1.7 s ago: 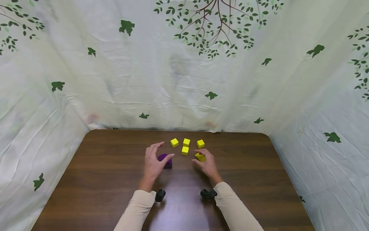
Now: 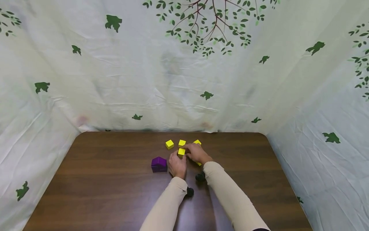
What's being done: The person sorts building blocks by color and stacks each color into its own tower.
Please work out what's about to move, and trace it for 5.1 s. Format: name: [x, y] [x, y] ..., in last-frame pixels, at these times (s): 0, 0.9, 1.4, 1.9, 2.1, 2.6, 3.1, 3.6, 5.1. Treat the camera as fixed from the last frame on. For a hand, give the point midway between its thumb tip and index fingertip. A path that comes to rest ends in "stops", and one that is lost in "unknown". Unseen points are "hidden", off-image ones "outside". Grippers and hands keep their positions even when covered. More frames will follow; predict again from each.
yellow cube: [181, 153] [186, 159] [184, 168] stops
left hand: [177, 153] [180, 158] [178, 167] [176, 168] stops
right hand: [178, 151] [182, 158] [180, 168] [178, 169] [178, 169] [178, 169] [178, 169] [179, 170] [192, 145]

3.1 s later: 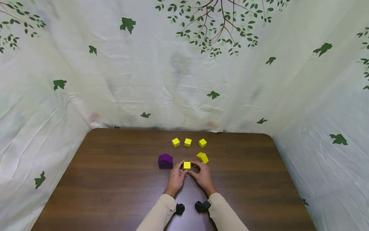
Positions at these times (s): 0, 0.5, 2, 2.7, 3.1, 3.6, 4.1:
right hand: [184, 167] [185, 167] [198, 144] [199, 144] [199, 144] [199, 146] [198, 149]

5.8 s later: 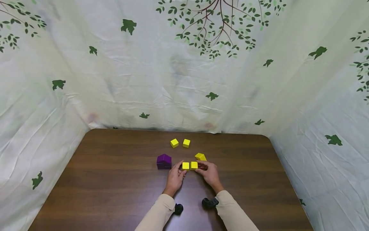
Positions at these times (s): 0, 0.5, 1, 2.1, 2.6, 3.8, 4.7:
right hand: [191, 165] [189, 165] [189, 166] [196, 151] [186, 144] [183, 144] [182, 145]

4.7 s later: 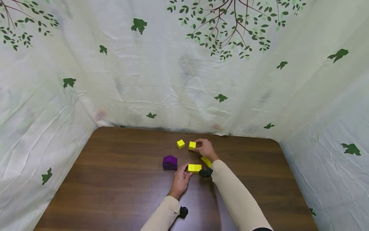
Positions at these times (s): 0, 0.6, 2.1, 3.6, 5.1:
yellow cube: [192, 146] [193, 149] [192, 165] stops
right hand: [189, 146] [189, 149] [189, 164] [193, 161] [177, 143]

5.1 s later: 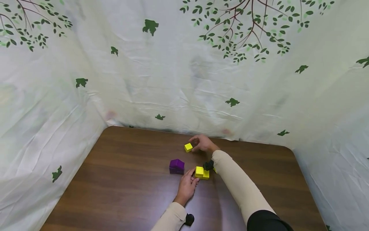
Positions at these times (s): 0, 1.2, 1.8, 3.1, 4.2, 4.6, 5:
yellow cube: [189, 148] [192, 149] [198, 149] [209, 160] [208, 171] stops
right hand: [185, 146] [188, 149] [194, 147] [204, 159] [205, 170] [204, 170] [210, 168]

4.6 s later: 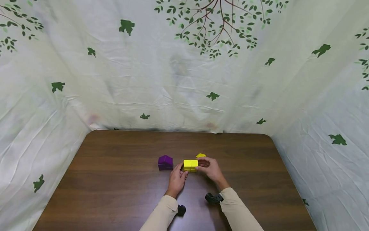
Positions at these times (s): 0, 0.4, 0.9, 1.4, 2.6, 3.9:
yellow triangular block: [201, 156] [201, 156] [202, 158] [203, 158] [202, 158] [191, 161]
right hand: [191, 163] [197, 161] [199, 158] [199, 159] [199, 158] [189, 159]

